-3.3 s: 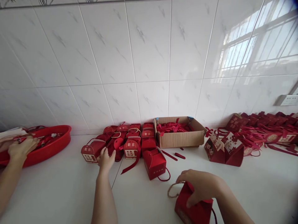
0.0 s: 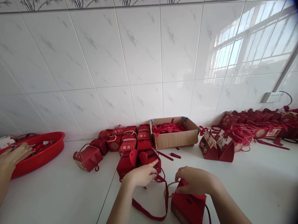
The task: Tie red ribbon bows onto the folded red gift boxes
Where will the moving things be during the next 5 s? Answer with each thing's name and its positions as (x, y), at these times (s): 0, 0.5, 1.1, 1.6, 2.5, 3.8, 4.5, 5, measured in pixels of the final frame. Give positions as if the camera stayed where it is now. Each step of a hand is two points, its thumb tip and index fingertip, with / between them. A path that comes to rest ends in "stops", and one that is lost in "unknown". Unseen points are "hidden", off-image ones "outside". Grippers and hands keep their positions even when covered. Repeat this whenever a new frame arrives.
red gift box with rope handle: (188, 203) (188, 203) (190, 204) (179, 176) (181, 172) (181, 172) (170, 181) (170, 183)
red satin ribbon: (165, 212) (156, 204) (149, 198) (144, 196) (174, 152) hidden (203, 201) (200, 202)
left hand: (157, 176)/(154, 186) (146, 167)/(144, 177) (142, 165)/(141, 174) (140, 154)/(136, 165) (150, 168)/(145, 183) (142, 151)/(141, 153) (170, 188)/(170, 166) (170, 172)/(169, 172)
right hand: (179, 191)/(175, 183) (184, 198)/(177, 184) (188, 202)/(177, 185) (175, 156)/(177, 157) (203, 133)/(197, 133) unknown

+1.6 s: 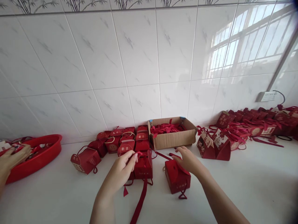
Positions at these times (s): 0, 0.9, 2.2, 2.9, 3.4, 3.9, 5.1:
red gift box with rope handle: (177, 176) (178, 172) (178, 172) (169, 181) (168, 183) (169, 182) (173, 176)
red satin ribbon: (142, 197) (172, 152) hidden (203, 199) (199, 200) (191, 180) (194, 192)
left hand: (138, 154)/(135, 166) (147, 168)/(143, 184) (140, 152)/(139, 154) (168, 188)/(169, 166) (169, 172)/(167, 172) (165, 160)/(166, 165) (161, 172)/(163, 166)
right hand: (173, 156)/(175, 158) (199, 133)/(193, 133) unknown

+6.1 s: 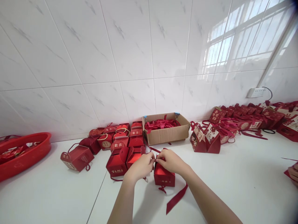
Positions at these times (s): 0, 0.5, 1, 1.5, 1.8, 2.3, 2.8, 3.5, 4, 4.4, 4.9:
red gift box with rope handle: (164, 172) (165, 171) (165, 171) (165, 171) (164, 171) (156, 174) (153, 174) (153, 174) (154, 177) (153, 179) (163, 188)
red satin ribbon: (180, 194) (180, 171) (156, 159) (153, 160) (152, 160) (143, 160) (140, 162) (140, 162) (145, 158) (159, 154) (166, 159)
left hand: (155, 160)/(155, 165) (131, 144)/(131, 145) (121, 147)/(121, 147) (118, 144)/(117, 142) (119, 142)/(116, 143) (108, 144)/(105, 145) (100, 147)/(99, 146) (107, 144)/(105, 145) (139, 126)/(138, 128) (142, 127)/(142, 128) (145, 126)/(145, 127)
right hand: (159, 159)/(158, 165) (177, 172)/(175, 161) (179, 161)/(182, 162) (175, 157)/(173, 153) (177, 174)/(174, 162) (172, 180)/(167, 167) (175, 169)/(170, 164) (170, 151)/(170, 151) (169, 137)/(168, 141) (159, 130)/(160, 135) (168, 130)/(168, 133)

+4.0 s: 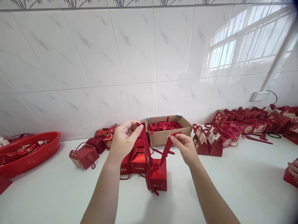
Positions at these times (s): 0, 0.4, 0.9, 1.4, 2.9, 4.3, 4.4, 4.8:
red gift box with rope handle: (156, 175) (156, 177) (165, 185) (169, 193) (169, 191) stops
red satin ribbon: (149, 156) (162, 152) (168, 157) (167, 142) (166, 158) (168, 183) stops
left hand: (144, 126)/(143, 128) (147, 127)/(146, 129) (149, 126)/(150, 128) (165, 134)/(166, 134) (161, 150)/(162, 145) (164, 185)/(166, 178) (164, 185)/(165, 177) (159, 180)/(156, 182)
right hand: (171, 137)/(170, 142) (162, 130)/(163, 135) (170, 131)/(170, 134) (170, 138)/(168, 139) (174, 152)/(168, 158) (174, 173)/(180, 182) (174, 175)/(180, 184) (176, 181)/(187, 189)

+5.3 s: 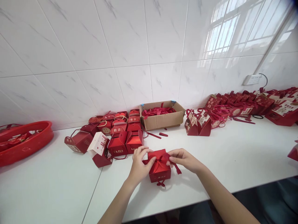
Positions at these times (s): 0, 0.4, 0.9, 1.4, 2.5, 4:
red gift box with rope handle: (159, 166) (160, 168) (159, 168) (158, 172) stops
red satin ribbon: (161, 160) (161, 159) (155, 163) (162, 154) (159, 156) (157, 159)
left hand: (155, 157)/(154, 154) (161, 154)/(161, 155) (152, 160)/(147, 169) (159, 150)/(161, 145) (155, 161)/(154, 159) (153, 159)/(155, 159)
right hand: (171, 158)/(166, 160) (160, 157)/(158, 157) (159, 157)/(159, 163) (158, 162)/(158, 167) (160, 159)/(160, 156) (160, 160)/(158, 163)

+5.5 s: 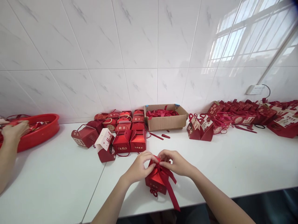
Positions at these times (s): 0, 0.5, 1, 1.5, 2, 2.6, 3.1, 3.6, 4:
left hand: (154, 164)/(158, 164) (150, 165)/(154, 166) (154, 170)/(153, 169) (156, 167)/(156, 165) (161, 163)/(154, 164) (161, 168)/(156, 166) (162, 166)/(156, 167) stops
right hand: (161, 162)/(157, 160) (166, 167)/(155, 171) (165, 166)/(155, 171) (163, 169)/(160, 168) (163, 162)/(166, 163) (168, 158)/(176, 162) (166, 156)/(169, 159) (164, 154)/(171, 159) (167, 154)/(171, 153)

